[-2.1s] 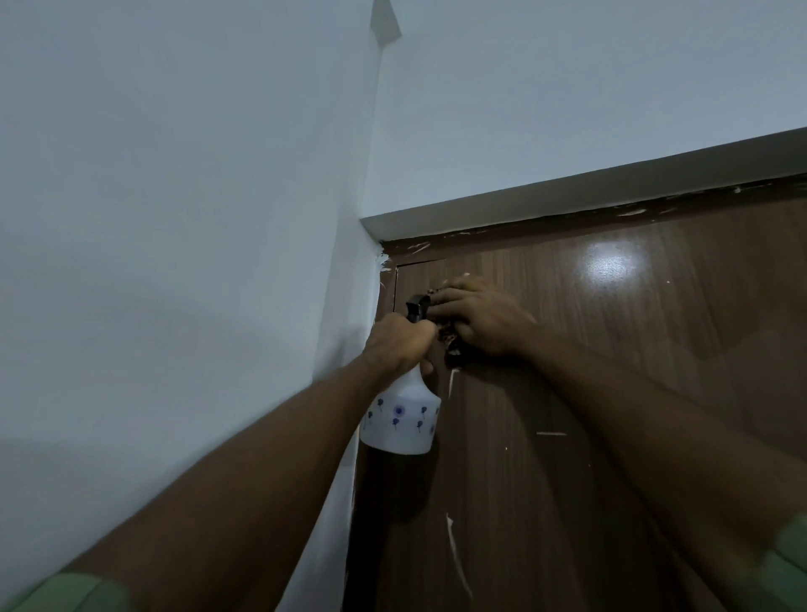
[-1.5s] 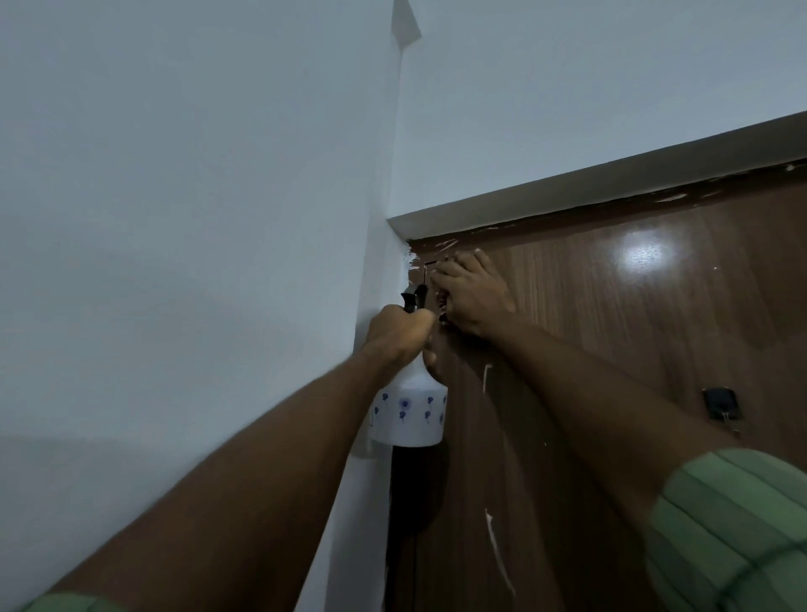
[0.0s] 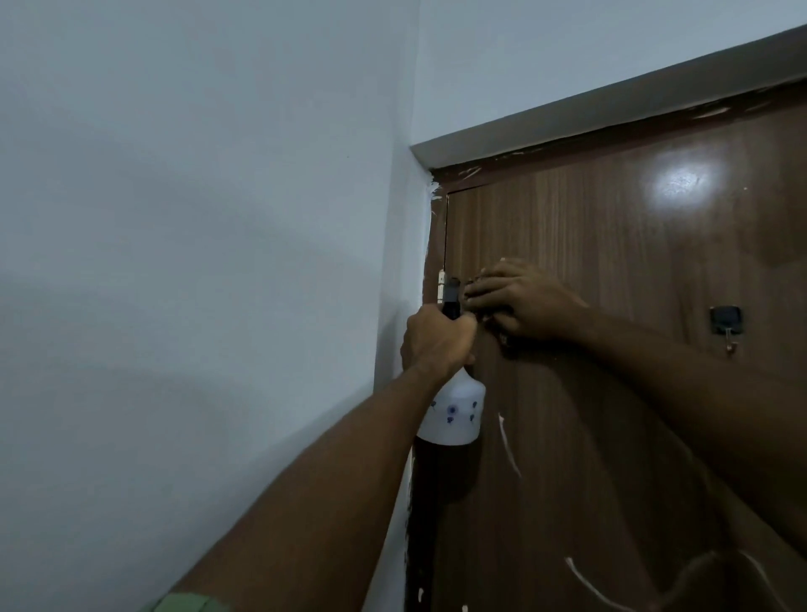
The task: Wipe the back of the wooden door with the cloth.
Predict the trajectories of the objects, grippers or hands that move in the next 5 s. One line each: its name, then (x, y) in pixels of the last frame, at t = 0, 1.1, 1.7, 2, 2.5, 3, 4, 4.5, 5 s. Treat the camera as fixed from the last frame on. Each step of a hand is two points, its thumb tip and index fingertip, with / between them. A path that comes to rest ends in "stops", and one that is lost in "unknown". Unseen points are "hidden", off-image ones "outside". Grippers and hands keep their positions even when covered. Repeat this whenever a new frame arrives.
white spray bottle with black nozzle: (454, 392) (509, 338) (569, 348) (601, 359) (637, 374) (656, 365) outside outside outside
red checkered cloth: (498, 326) (566, 334) (712, 261) (755, 261) (745, 352) outside outside outside outside
left hand: (462, 313)/(462, 324) (528, 254)/(530, 267) (612, 269)/(606, 277) (651, 278)/(639, 292) (675, 294)/(672, 310) (692, 289)/(703, 299) outside outside outside
right hand: (493, 313)/(471, 300) (575, 332)/(541, 320) (725, 258)/(680, 237) (779, 255)/(732, 235) (773, 344)/(720, 304) outside outside outside outside

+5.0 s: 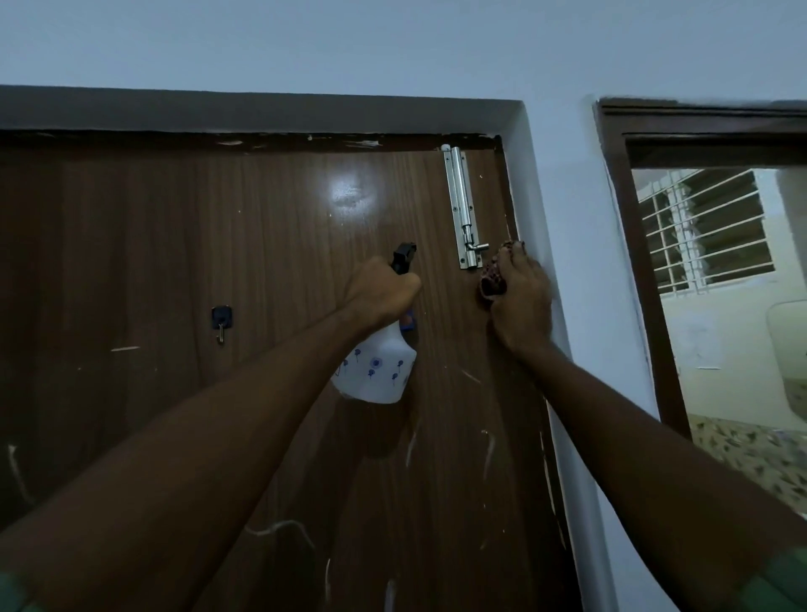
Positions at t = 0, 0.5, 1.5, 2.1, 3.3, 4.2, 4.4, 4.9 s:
white spray bottle with black nozzle: (380, 348) (373, 378) (391, 474) (381, 442) (288, 439) (252, 452) stops
red checkered cloth: (493, 279) (465, 309) (486, 401) (482, 319) (456, 385) (301, 326) (294, 354) (295, 329)
left hand: (407, 285)/(402, 297) (402, 311)/(399, 321) (433, 401)/(424, 410) (435, 372)/(422, 382) (342, 370)/(335, 372) (280, 368)/(277, 391) (275, 367)/(277, 390) (272, 370)/(272, 389)
right hand: (500, 300)/(506, 253) (476, 325)/(472, 278) (506, 410)/(470, 383) (498, 336)/(487, 295) (463, 400)/(463, 353) (304, 330)/(299, 293) (298, 360)/(291, 327) (296, 332)/(293, 298)

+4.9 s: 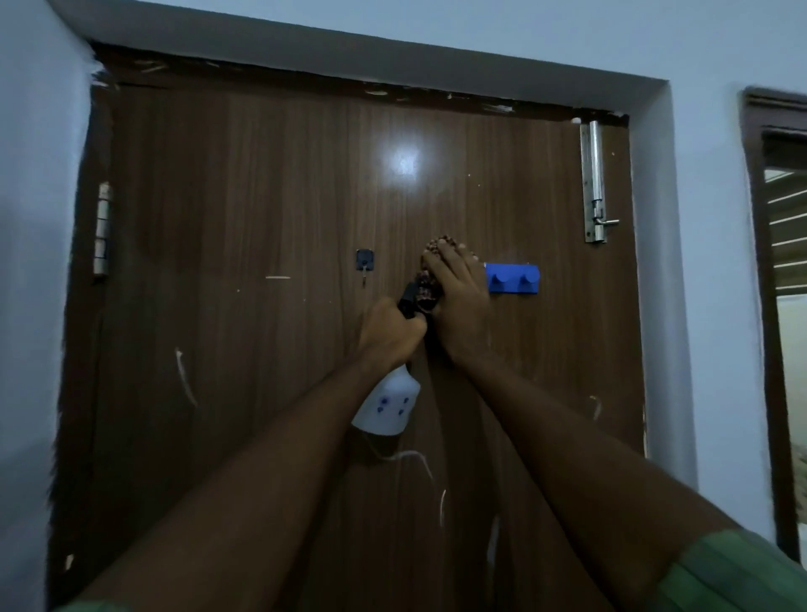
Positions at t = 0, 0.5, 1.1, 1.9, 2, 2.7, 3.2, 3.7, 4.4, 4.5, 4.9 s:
white spray bottle with black nozzle: (393, 386) (287, 390) (237, 389) (99, 382) (64, 395) (34, 406) (73, 496) (67, 491) (58, 471) (78, 474) (145, 460)
red checkered cloth: (430, 280) (382, 301) (307, 323) (200, 342) (196, 331) (131, 372) (162, 280) (163, 364) (175, 372) (193, 438) (261, 443)
left hand: (416, 315)/(412, 332) (320, 315)/(314, 332) (282, 303)/(278, 318) (135, 299)/(138, 312) (115, 312)/(119, 325) (79, 313)/(83, 332) (138, 406)/(117, 417) (88, 389)/(86, 416) (94, 366)/(96, 385) (115, 371)/(115, 392) (190, 366)/(183, 387)
right hand: (430, 283)/(432, 250) (386, 317)/(391, 269) (297, 341)/(312, 280) (209, 350)/(182, 313) (201, 339)/(173, 306) (145, 380)/(112, 361) (189, 294)/(146, 266) (176, 362)/(140, 342) (179, 374)/(155, 341) (203, 431)/(159, 425) (270, 434)/(227, 430)

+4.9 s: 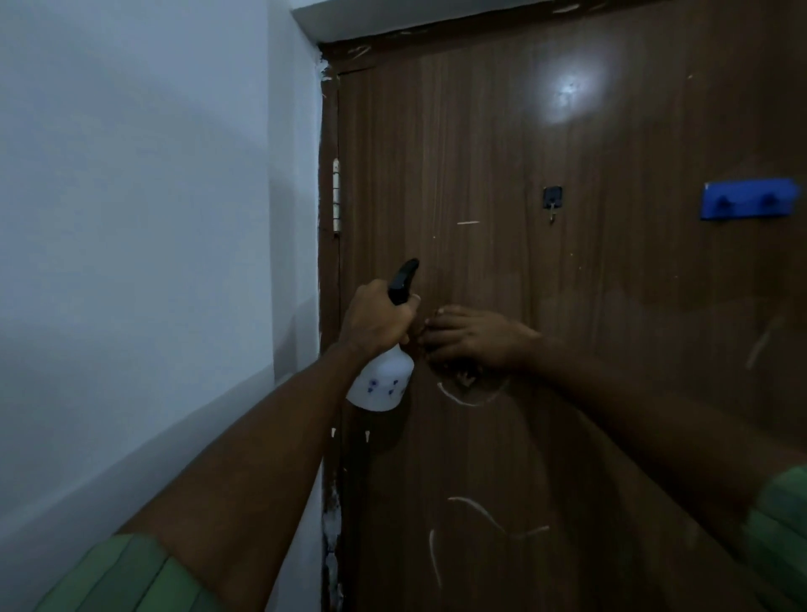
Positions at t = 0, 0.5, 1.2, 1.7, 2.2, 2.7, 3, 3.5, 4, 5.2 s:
white spray bottle with black nozzle: (386, 363) (446, 370) (567, 361) (724, 379) outside outside outside (790, 487) (732, 467) (561, 448)
red checkered cloth: (459, 365) (556, 286) (622, 307) outside outside outside outside outside (763, 293) (609, 331)
left hand: (410, 296)/(406, 312) (479, 304)/(471, 314) (616, 288)/(608, 301) (789, 312)/(771, 328) outside outside outside (803, 405)/(804, 418) (745, 388)/(743, 401) (578, 379)/(574, 395)
right hand: (465, 358)/(432, 351) (566, 288)/(547, 259) (627, 322)/(610, 275) outside outside outside outside outside (775, 310)/(768, 279) (619, 341)/(606, 316)

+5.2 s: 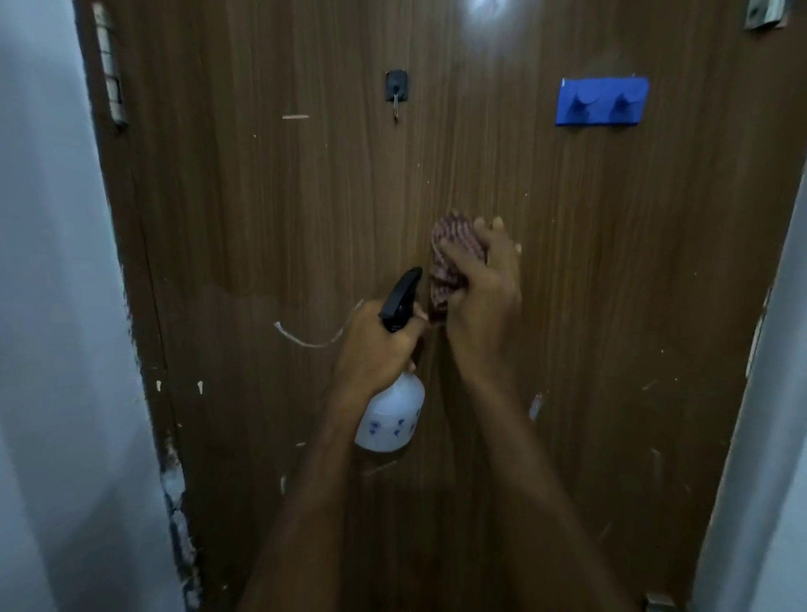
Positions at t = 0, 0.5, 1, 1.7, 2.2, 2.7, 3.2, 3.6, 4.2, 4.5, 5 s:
white spray bottle with black nozzle: (393, 390) (331, 400) (255, 400) (177, 431) (416, 411) (643, 430) (662, 503) (635, 495) (597, 476) (557, 472) (507, 475)
red checkered cloth: (453, 259) (384, 249) (284, 266) (164, 279) (404, 270) (725, 272) (735, 333) (719, 379) (656, 314) (615, 382) (564, 345)
left hand: (417, 314)/(413, 331) (350, 326)/(348, 340) (269, 325)/(269, 343) (186, 342)/(188, 354) (437, 328)/(439, 344) (670, 354)/(669, 362) (673, 422)/(674, 431) (646, 416)/(643, 430) (607, 403)/(612, 412) (570, 398)/(571, 410) (518, 402)/(521, 412)
right hand: (461, 270)/(452, 241) (394, 264)/(387, 236) (287, 283)/(284, 260) (191, 304)/(184, 294) (424, 295)/(418, 290) (724, 280)/(726, 246) (724, 346)/(737, 308) (720, 393)/(709, 357) (656, 324)/(650, 293) (616, 392)/(606, 362) (564, 356)/(560, 329)

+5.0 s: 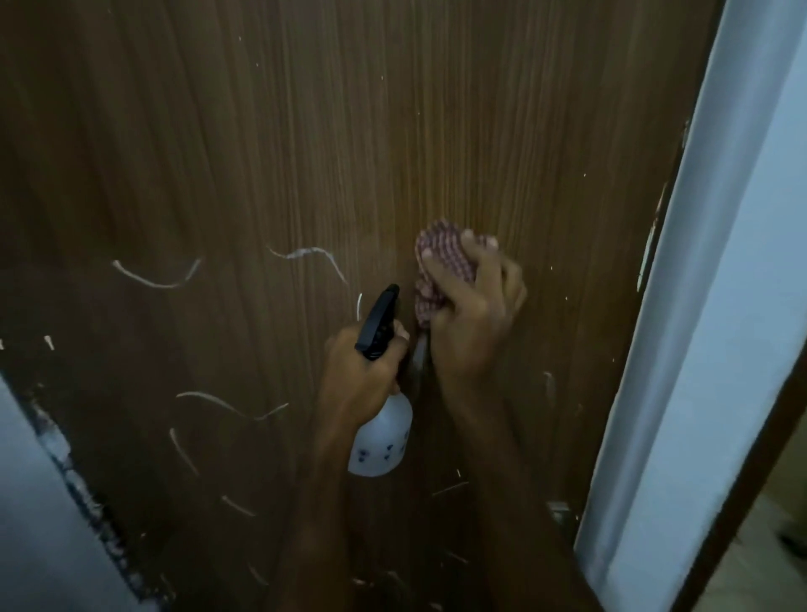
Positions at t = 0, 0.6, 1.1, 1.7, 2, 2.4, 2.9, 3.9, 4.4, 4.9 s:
white spray bottle with black nozzle: (382, 409) (327, 420) (272, 419) (185, 422) (136, 424) (91, 431) (26, 438) outside outside (168, 427)
red checkered cloth: (441, 266) (371, 231) (314, 259) (246, 315) (195, 279) (132, 288) (88, 339) outside outside (191, 313)
left hand: (398, 332)/(401, 343) (336, 340)/(337, 352) (284, 344)/(287, 357) (199, 344)/(201, 358) (148, 339)/(154, 360) (101, 348)/(107, 360) (37, 352)/(43, 362) outside outside (174, 351)/(180, 370)
right hand: (441, 278)/(437, 248) (371, 253)/(362, 221) (312, 281)/(304, 246) (243, 328)/(240, 298) (197, 300)/(189, 269) (134, 302)/(134, 278) (92, 354)/(94, 329) outside (6, 355)/(4, 344) (191, 327)/(194, 320)

